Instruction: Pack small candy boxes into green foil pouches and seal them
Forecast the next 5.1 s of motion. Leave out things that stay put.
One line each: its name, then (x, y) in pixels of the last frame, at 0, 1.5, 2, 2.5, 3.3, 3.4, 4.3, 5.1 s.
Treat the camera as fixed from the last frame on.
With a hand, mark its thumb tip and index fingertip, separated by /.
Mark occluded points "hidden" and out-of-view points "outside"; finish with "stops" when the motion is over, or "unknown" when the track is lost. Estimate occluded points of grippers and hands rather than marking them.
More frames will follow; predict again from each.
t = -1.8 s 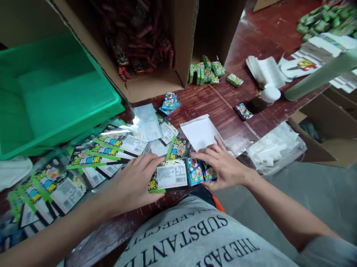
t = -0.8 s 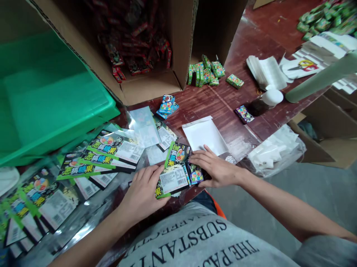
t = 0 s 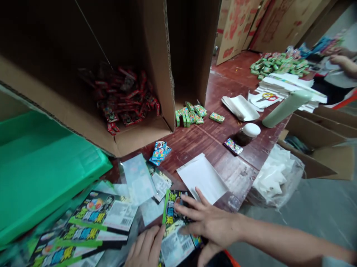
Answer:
green and black foil pouch: hidden (165, 262) (165, 262) (165, 262) (167, 266) outside outside outside
purple candy box: (196, 237) (194, 219) (194, 219) (191, 225) (187, 237) hidden hidden hidden
green candy box: hidden (216, 183) (212, 194) (215, 196) (214, 222) (209, 230) (183, 252) (176, 223)
red candy box: hidden (135, 136) (166, 170) (201, 200) (201, 236) (196, 244) (172, 262) (155, 255)
right hand: (201, 265)/(181, 224) (221, 197)/(231, 180) (222, 215)/(211, 176) (216, 216)/(205, 175) (220, 253)/(193, 215) (215, 260)/(187, 224) outside/(158, 247) (181, 240)/(157, 219)

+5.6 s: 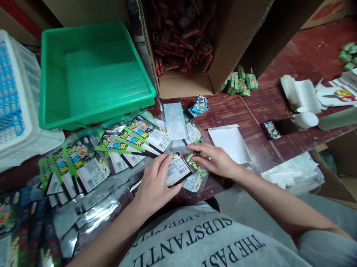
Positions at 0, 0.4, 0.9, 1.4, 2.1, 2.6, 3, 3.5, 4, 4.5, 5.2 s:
green and black foil pouch: (171, 173) (174, 176) (169, 178) (177, 176) (188, 179) (187, 183) (192, 180) (206, 180) (214, 172) (215, 156) (215, 156)
green candy box: (196, 161) (195, 159) (193, 156) (199, 159) (190, 147) hidden hidden hidden hidden hidden hidden
left hand: (178, 180)/(173, 154) (181, 181)/(175, 158) (177, 184)/(172, 159) (182, 185)/(174, 156) (182, 160)/(172, 142) (174, 162)/(172, 158) (180, 156)/(178, 152) (196, 157)/(194, 159) (207, 158)/(205, 161) (214, 152)/(214, 154) (216, 133)/(213, 123)
right hand: (194, 160)/(187, 149) (181, 157)/(174, 138) (198, 168)/(184, 148) (209, 176)/(198, 149) (201, 158)/(193, 144) (192, 164)/(188, 154) (197, 163)/(196, 157) (205, 162)/(204, 159) (223, 150)/(218, 151) (218, 129)/(216, 129) (223, 132)/(221, 120)

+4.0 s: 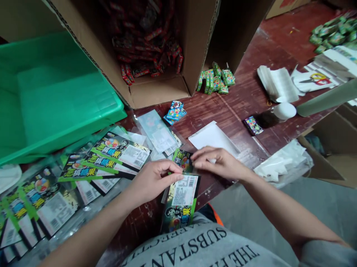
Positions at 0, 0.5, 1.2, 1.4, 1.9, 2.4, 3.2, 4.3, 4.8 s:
green and black foil pouch: (181, 202) (184, 179) (184, 179) (184, 179) (184, 179) (170, 207) (123, 208) (155, 233) (157, 231)
flat white paper carton: (213, 139) (216, 150) (205, 159) (208, 158) (211, 156) stops
left hand: (183, 175)/(183, 178) (196, 162)/(195, 164) (194, 141)/(189, 131) (195, 135)/(194, 143) (192, 147)/(192, 145) (166, 174)/(169, 175) (106, 198)/(114, 160) (143, 198)/(140, 191) (149, 194)/(148, 194)
right hand: (198, 163)/(194, 164) (199, 134)/(196, 134) (201, 139)/(196, 127) (202, 136)/(199, 121) (214, 122)/(218, 104) (177, 174)/(170, 148) (185, 182)/(201, 144) (169, 195)/(183, 152) (160, 196)/(175, 148)

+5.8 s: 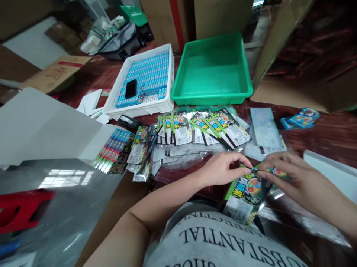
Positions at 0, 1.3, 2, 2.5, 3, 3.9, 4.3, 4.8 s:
green and black foil pouch: (248, 194) (128, 152) stops
green and black foil pouch: (230, 128) (221, 130) (232, 117) (224, 139) (223, 144) (220, 153) (219, 160) (218, 159)
left hand: (250, 171)/(252, 169) (183, 147)/(185, 141) (213, 124)/(195, 114) (220, 142)/(227, 133) unknown
right hand: (265, 174)/(260, 170) (225, 146)/(220, 140) (240, 122)/(240, 125) (229, 137)/(226, 125) (243, 133)/(242, 120) (232, 148)/(239, 134) (233, 139)/(230, 137) (228, 133)/(228, 137)

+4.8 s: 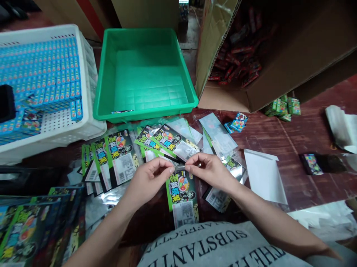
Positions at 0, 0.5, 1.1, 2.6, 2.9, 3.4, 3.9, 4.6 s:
green and black foil pouch: (182, 197) (179, 195) (166, 187) (186, 206) (194, 202) (194, 202) (194, 202) (205, 195)
purple candy box: hidden hidden (139, 99) (227, 159) (227, 163) (239, 165) (242, 169) (239, 197)
blue candy box: hidden hidden hidden (215, 156) (214, 154) (222, 162) (227, 166) (229, 194)
left hand: (173, 167)/(173, 169) (169, 176)/(181, 173) (167, 169)/(172, 168) (171, 193)/(171, 184) (202, 179)/(210, 161) (221, 172)/(228, 140) (222, 204)/(225, 159) (205, 209)/(211, 184)
right hand: (186, 166)/(186, 167) (148, 127)/(142, 125) (133, 103)/(128, 86) (218, 175)/(218, 140) (234, 169)/(225, 154) (234, 185)/(235, 148) (236, 183)/(233, 155) (238, 212)/(228, 181)

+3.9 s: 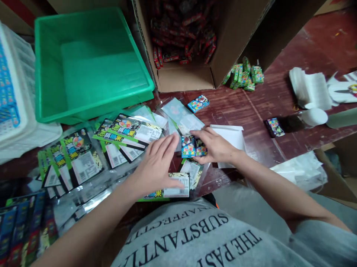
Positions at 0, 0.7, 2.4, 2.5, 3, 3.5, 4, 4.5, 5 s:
green and black foil pouch: (165, 188) (171, 179) (186, 161) (186, 170) stops
purple candy box: (200, 147) (200, 173) hidden hidden hidden hidden hidden hidden hidden
blue candy box: (188, 147) (192, 172) hidden hidden hidden hidden hidden hidden hidden
red candy box: hidden hidden hidden hidden hidden (228, 132) (228, 146) (224, 160) (229, 162)
green candy box: hidden hidden hidden hidden (241, 76) (258, 148) (238, 158) (241, 164) (241, 167)
left hand: (184, 183)/(179, 139) (172, 191)/(173, 167) (171, 160)/(177, 147) (181, 122)/(183, 111) (177, 53)/(174, 50) (226, 139)/(235, 127) (228, 153)/(233, 136) (220, 168)/(236, 148) (224, 170)/(239, 137)
right hand: (197, 161)/(190, 135) (200, 187)/(188, 161) (209, 151)/(204, 129) (222, 112)/(230, 88) (232, 91)/(243, 64) (254, 157)/(253, 141) (249, 148)/(245, 156) (246, 176)/(243, 153) (233, 181)/(240, 147)

